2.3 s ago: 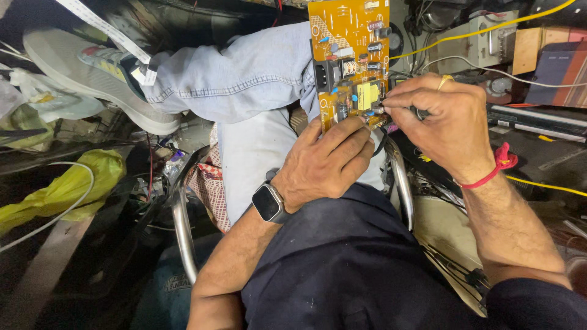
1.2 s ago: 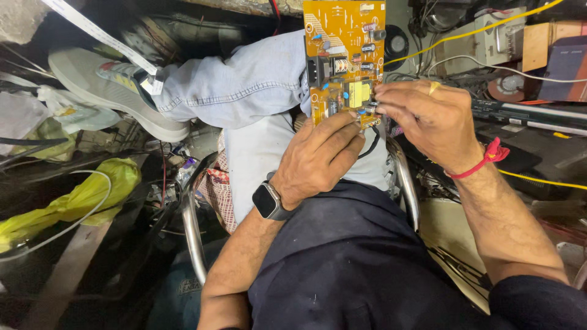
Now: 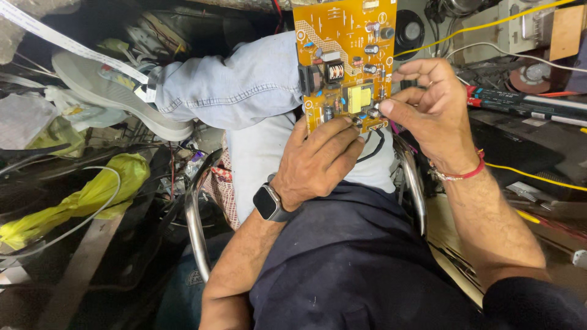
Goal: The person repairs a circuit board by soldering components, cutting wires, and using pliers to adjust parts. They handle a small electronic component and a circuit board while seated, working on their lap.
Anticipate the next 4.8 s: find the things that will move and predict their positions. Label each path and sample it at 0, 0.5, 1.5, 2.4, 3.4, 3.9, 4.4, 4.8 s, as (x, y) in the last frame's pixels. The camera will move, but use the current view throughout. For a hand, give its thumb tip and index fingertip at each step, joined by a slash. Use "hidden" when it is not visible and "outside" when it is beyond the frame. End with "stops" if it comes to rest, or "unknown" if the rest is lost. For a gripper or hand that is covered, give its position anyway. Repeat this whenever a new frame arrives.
orange and green circuit board with black backing: (346, 66) (345, 65) (347, 63) (294, 64) (336, 141) (333, 145) (325, 162) (330, 158)
left hand: (354, 151)/(358, 142) (359, 132)/(370, 106) (358, 115)/(362, 92) (292, 107)/(267, 76) (315, 145)/(311, 130) (313, 146)/(308, 128) (306, 159)/(304, 144) (309, 158)/(312, 147)
right hand: (387, 106)/(403, 74) (383, 109)/(406, 75) (401, 74)/(402, 57) (403, 62)/(410, 38) (351, 122)/(360, 106) unknown

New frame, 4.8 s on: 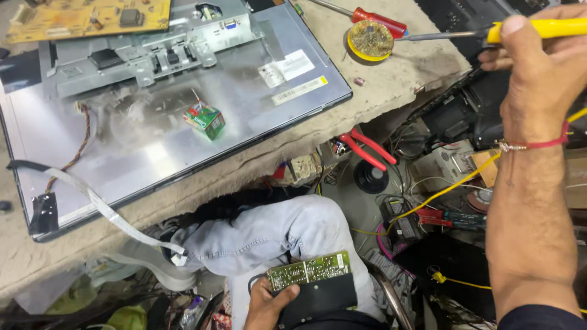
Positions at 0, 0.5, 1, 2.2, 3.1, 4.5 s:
orange and green circuit board with black backing: (314, 286) (314, 287) (315, 286) (314, 265) (313, 260) (312, 258)
yellow soldering iron: (514, 31) (481, 15) (474, 8) (446, 209) (371, 262) (350, 311)
left hand: (296, 288)/(297, 277) (294, 291)/(292, 272) (297, 288)/(297, 274) (299, 271)/(289, 263) (298, 264)/(295, 249) (296, 262)/(289, 244)
right hand: (517, 35)/(524, 36) (465, 10)/(479, 20) (463, 5)/(476, 12) (440, 232)/(430, 225) (371, 272)/(374, 253) (345, 302)/(347, 302)

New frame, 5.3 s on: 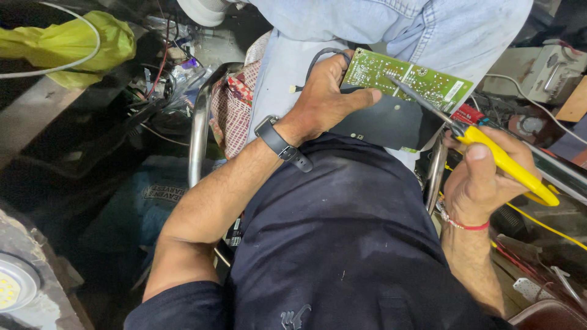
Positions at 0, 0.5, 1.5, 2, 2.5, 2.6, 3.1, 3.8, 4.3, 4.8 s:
orange and green circuit board with black backing: (400, 101) (402, 99) (401, 106) (401, 110) (408, 117) (411, 132) (411, 124) (403, 142) (425, 145) (425, 145)
yellow soldering iron: (477, 139) (473, 136) (544, 101) (512, 117) (519, 120) (528, 126) (523, 118) (508, 131) (519, 120) (564, 142)
left hand: (378, 94)/(380, 69) (378, 94)/(381, 69) (379, 98)/(381, 74) (379, 102)/(382, 76) (386, 110)/(388, 88) (390, 118)/(392, 97) (389, 112)/(393, 95) (359, 132)/(354, 104) outside unknown
right hand: (482, 149)/(488, 135) (475, 146)/(479, 132) (550, 122)/(551, 103) (539, 131)/(519, 126) (541, 135)/(523, 130) (551, 137)/(530, 132) (543, 133)/(523, 127) (527, 142)/(509, 135) (533, 138)/(521, 128) (573, 161)/(552, 151)

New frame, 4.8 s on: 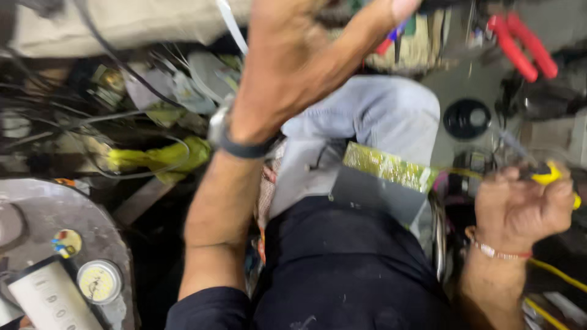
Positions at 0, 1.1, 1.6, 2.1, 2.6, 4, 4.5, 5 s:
orange and green circuit board with black backing: (383, 182) (383, 182) (383, 182) (390, 172) stops
yellow soldering iron: (545, 172) (453, 204) (453, 202) (454, 200) stops
small green solder wire box: hidden hidden (294, 180) (322, 163) (326, 162) (331, 162) stops
right hand: (558, 189)/(538, 182) (457, 208)/(464, 201) (452, 204)/(465, 199) stops

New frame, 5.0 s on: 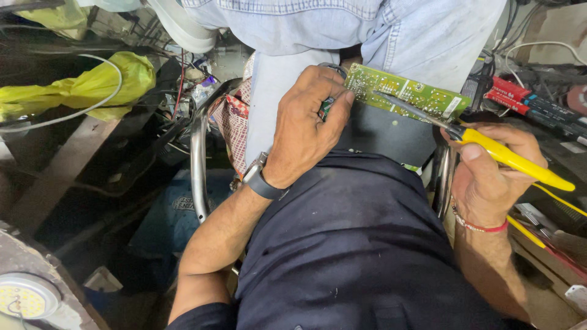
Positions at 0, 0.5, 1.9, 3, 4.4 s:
left hand: (349, 96)/(344, 94) (346, 98)/(341, 99) (349, 90)/(345, 88) (355, 90)/(349, 87) (364, 89)/(356, 84)
right hand: (475, 147)/(488, 139) (494, 145)/(502, 133) (481, 144)/(499, 133) (463, 151)/(487, 136) (480, 148)/(499, 135)

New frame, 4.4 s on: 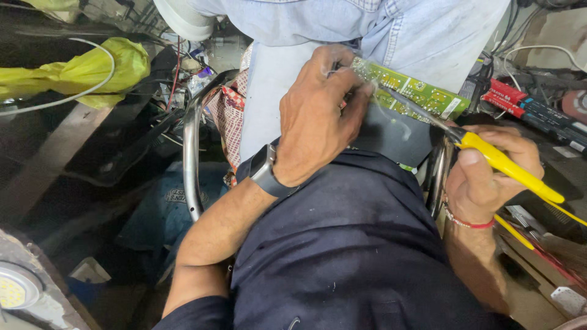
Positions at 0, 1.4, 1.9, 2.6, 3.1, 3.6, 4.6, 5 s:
orange and green circuit board with black backing: (400, 110) (415, 142) (415, 142) (426, 144) (456, 125) (438, 116) (397, 128) (374, 119)
yellow soldering iron: (471, 143) (579, 143) outside hidden hidden hidden hidden hidden
right hand: (477, 151)/(496, 138) outside/(584, 151) outside (532, 146)/(527, 124) (495, 130)/(483, 97) (482, 112)/(468, 80) (473, 122)/(456, 127) (411, 128)/(416, 112)

